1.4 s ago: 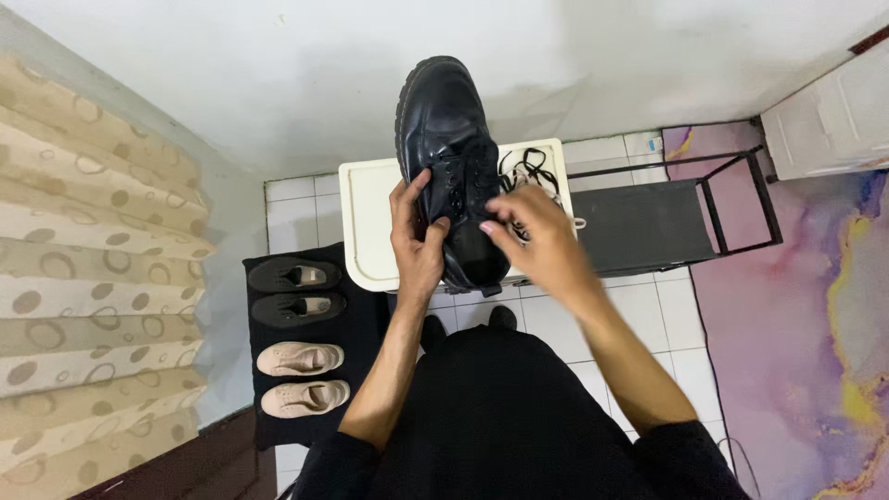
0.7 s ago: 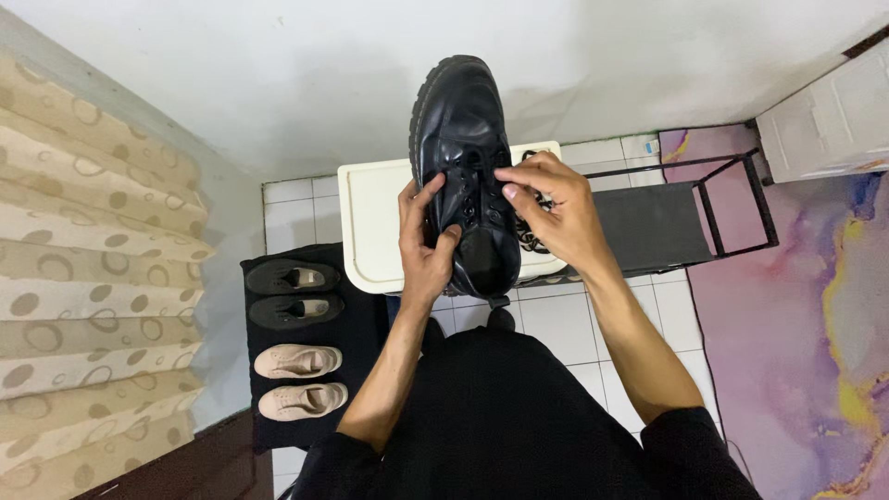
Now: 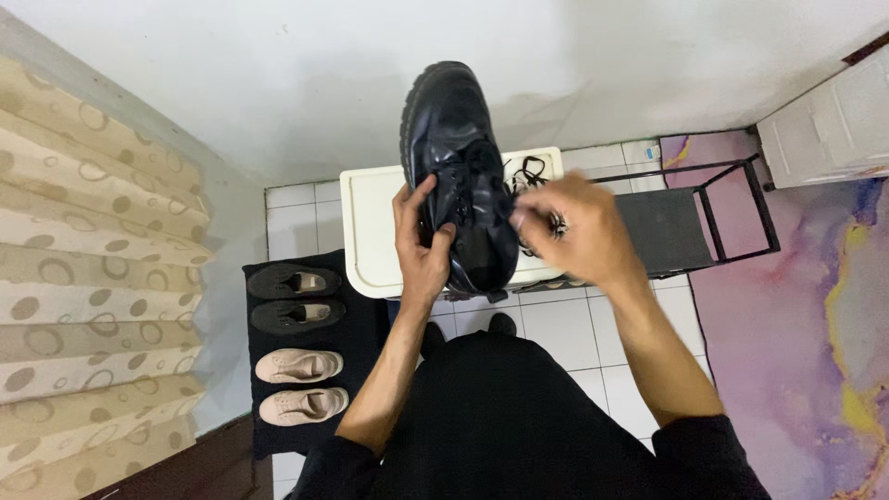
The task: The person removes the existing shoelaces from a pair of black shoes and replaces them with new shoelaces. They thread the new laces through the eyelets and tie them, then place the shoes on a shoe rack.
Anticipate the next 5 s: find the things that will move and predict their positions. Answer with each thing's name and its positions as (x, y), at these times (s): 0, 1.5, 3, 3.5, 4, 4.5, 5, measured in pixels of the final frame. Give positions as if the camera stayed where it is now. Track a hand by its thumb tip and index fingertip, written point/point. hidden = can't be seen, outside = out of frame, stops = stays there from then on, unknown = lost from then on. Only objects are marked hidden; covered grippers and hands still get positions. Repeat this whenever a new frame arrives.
black leather shoe: (458, 178) (467, 194) (453, 194) (456, 168) (467, 175) (420, 172) (460, 172)
black shoelace: (479, 192) (492, 184) (469, 199) (471, 189) (484, 188) (535, 193) (476, 176)
left hand: (448, 232)/(433, 179) (441, 250)/(441, 191) (465, 227)/(427, 170) (446, 187)/(432, 147) (450, 190)/(442, 150) (398, 183)/(380, 144) (446, 181)/(430, 144)
right hand: (513, 221)/(511, 214) (539, 178)/(532, 175) (519, 205)/(520, 173) (482, 295)/(461, 276) (501, 228)/(510, 216) (616, 198)/(618, 207) (496, 192)/(507, 180)

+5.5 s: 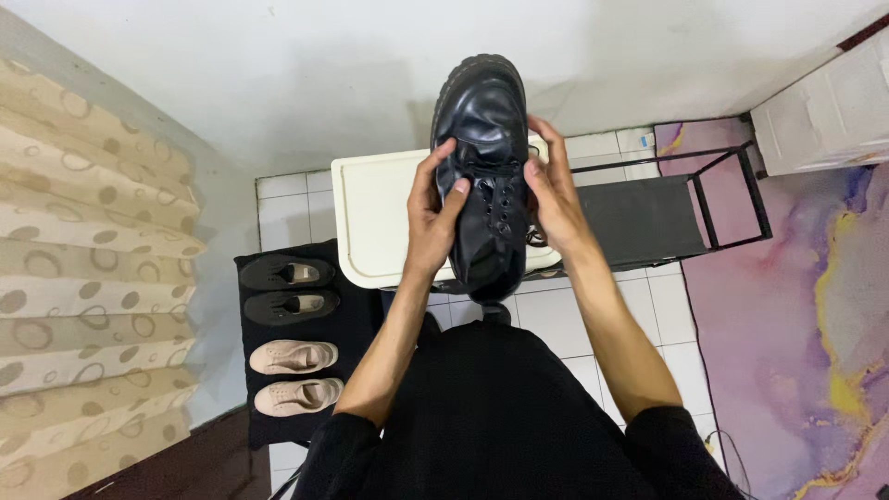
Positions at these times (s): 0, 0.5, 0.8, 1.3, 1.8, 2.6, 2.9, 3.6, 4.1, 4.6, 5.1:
black leather shoe: (485, 178) (482, 178) (492, 188) (502, 187) (501, 184) (504, 183) (509, 186) (504, 186) (507, 190) (497, 191) (500, 196)
black shoelace: (490, 178) (490, 180) (483, 171) (501, 180) (495, 183) (498, 177) (481, 164) (482, 166) (473, 170) (492, 187) (490, 185)
left hand: (467, 181)/(455, 142) (487, 182)/(488, 170) (461, 164)/(459, 157) (506, 202)/(507, 172) (489, 191)/(482, 183) (491, 190)/(498, 166) (433, 154)/(451, 138) (458, 162)/(456, 154) (425, 163)/(426, 139) (488, 194)/(492, 193) (486, 186)/(483, 179)
right hand: (530, 160)/(531, 118) (509, 186)/(536, 131) (513, 186)/(545, 131) (521, 180)/(551, 128) (514, 186)/(551, 127) (517, 176)/(553, 120) (519, 179)/(555, 125) (517, 179)/(550, 127) (519, 177)/(550, 127) (500, 199)/(534, 149) (513, 182)/(538, 148)

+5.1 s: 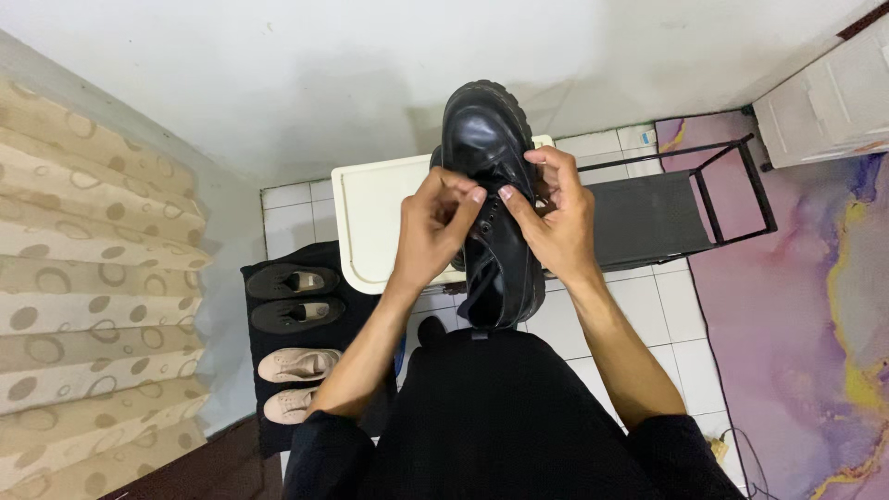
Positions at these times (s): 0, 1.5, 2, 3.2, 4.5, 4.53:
black shoelace: (483, 192) (488, 193) (516, 179) (528, 162) (532, 158) (535, 159)
left hand: (479, 193)/(476, 187) (460, 180)/(452, 140) (454, 173)/(446, 132) (452, 171)/(448, 130) (455, 177)/(452, 140) (453, 176)/(450, 139)
right hand: (505, 188)/(528, 155) (490, 213)/(495, 194) (533, 158)/(543, 148) (589, 137)/(589, 138) (548, 142)/(560, 139) (542, 152)/(554, 145)

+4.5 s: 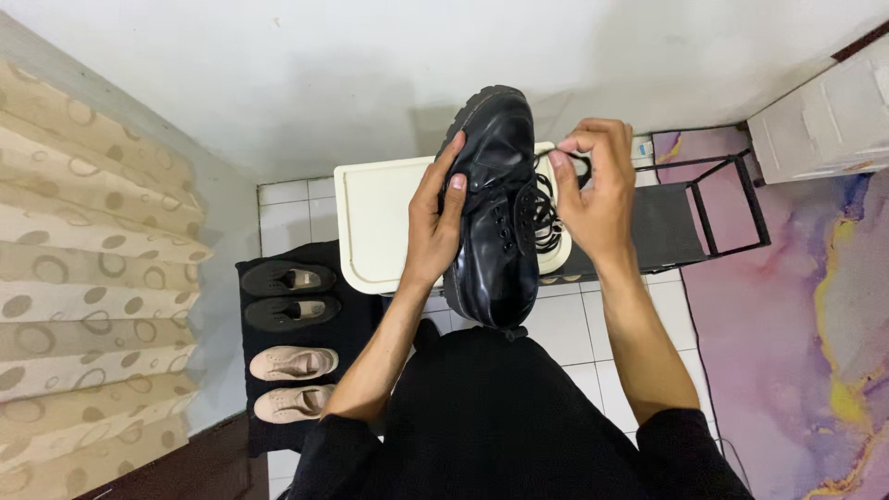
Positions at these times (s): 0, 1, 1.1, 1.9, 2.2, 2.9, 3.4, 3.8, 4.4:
black leather shoe: (492, 206) (489, 190) (490, 192) (494, 202) (493, 202) (498, 213) (488, 198) (488, 219) (453, 231)
black shoelace: (545, 160) (504, 184) (505, 184) (502, 185) (516, 195) (540, 170) (503, 185) (541, 150) (483, 186)
left hand: (462, 175)/(460, 138) (461, 177)/(454, 137) (461, 177)/(455, 137) (465, 176)/(462, 137) (464, 175)/(461, 135) (480, 189)/(476, 149) (454, 178)/(451, 142) (465, 196)/(467, 162) (431, 188)/(437, 155)
right hand: (552, 153)/(564, 147) (489, 210)/(503, 199) (493, 210)/(506, 199) (501, 189)/(506, 178) (507, 195)/(521, 192) (552, 162)/(554, 173) (505, 198)/(501, 180) (567, 116)/(566, 115) (499, 201)/(473, 179)

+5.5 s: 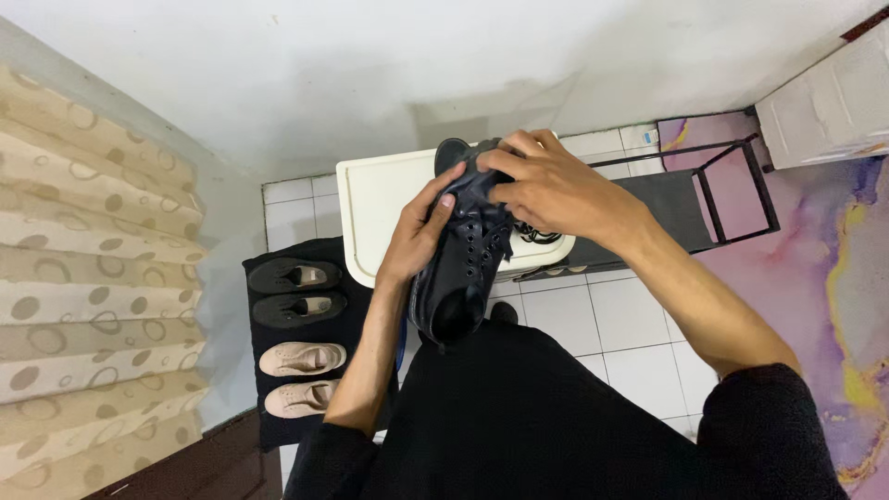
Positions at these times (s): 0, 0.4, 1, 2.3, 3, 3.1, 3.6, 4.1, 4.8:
black leather shoe: (465, 242) (474, 246) (463, 250) (431, 203) (423, 199) (417, 203) (415, 208) (412, 200) (463, 215)
black leather shoe: (450, 161) (450, 161) (450, 161) (450, 161) (450, 161) (450, 161) (474, 193) (463, 184) (517, 196)
black shoelace: (492, 199) (529, 142) (497, 203) (523, 188) stops
left hand: (454, 198)/(463, 169) (458, 205)/(465, 175) (458, 199)/(471, 171) (398, 182)/(393, 158) (445, 231)/(392, 191) (439, 241)/(393, 197) (410, 227)/(393, 206) (402, 237)/(385, 212) (446, 248)/(430, 221)
right hand: (514, 212)/(505, 205) (548, 94)/(556, 99) (517, 228)/(493, 208) (533, 193)/(531, 168) (457, 226)/(461, 216) (455, 228)/(458, 218) (510, 226)/(512, 217) (504, 245)/(502, 218) (543, 254)/(549, 217)

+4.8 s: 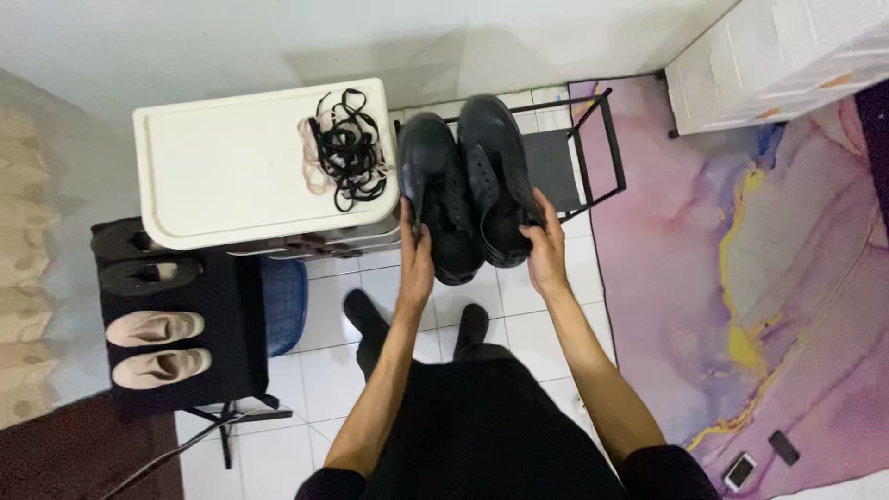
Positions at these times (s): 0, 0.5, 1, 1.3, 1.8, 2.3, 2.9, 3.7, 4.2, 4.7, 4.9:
black leather shoe: (438, 197) (472, 223) (463, 203) (475, 201) (605, 204) (605, 204) (605, 204) (605, 204) hidden hidden hidden
black leather shoe: (497, 181) (537, 215) (546, 202) (554, 209) (679, 233) stops
bunch of black shoelaces: (349, 151) (349, 151) (349, 151) (349, 151) (349, 151) (349, 151) (583, 197) (627, 172) (499, 186) (512, 193) (512, 193)
pale pink shoelace: (315, 156) (315, 156) (315, 156) (315, 156) (315, 156) (315, 156) (525, 197) (489, 195) (469, 159) (512, 172) (512, 176)
left hand: (423, 228)/(405, 198) (444, 237)/(437, 221) (435, 210)/(427, 194) (459, 210)/(437, 196) (497, 262)/(483, 247) (469, 174)/(468, 171) (533, 196)/(524, 165) (464, 190)/(469, 178) (476, 129)/(481, 122) (499, 148)/(493, 154) (466, 165)/(466, 179)
right hand: (525, 231)/(532, 191) (541, 251)/(545, 222) (534, 223)/(537, 197) (546, 219)/(554, 199) (571, 300)/(565, 292) (531, 221)/(530, 202) (546, 152)/(543, 145) (673, 32)/(670, 30) (517, 163)/(517, 154) (571, 127)/(555, 137) (582, 132)/(573, 145)

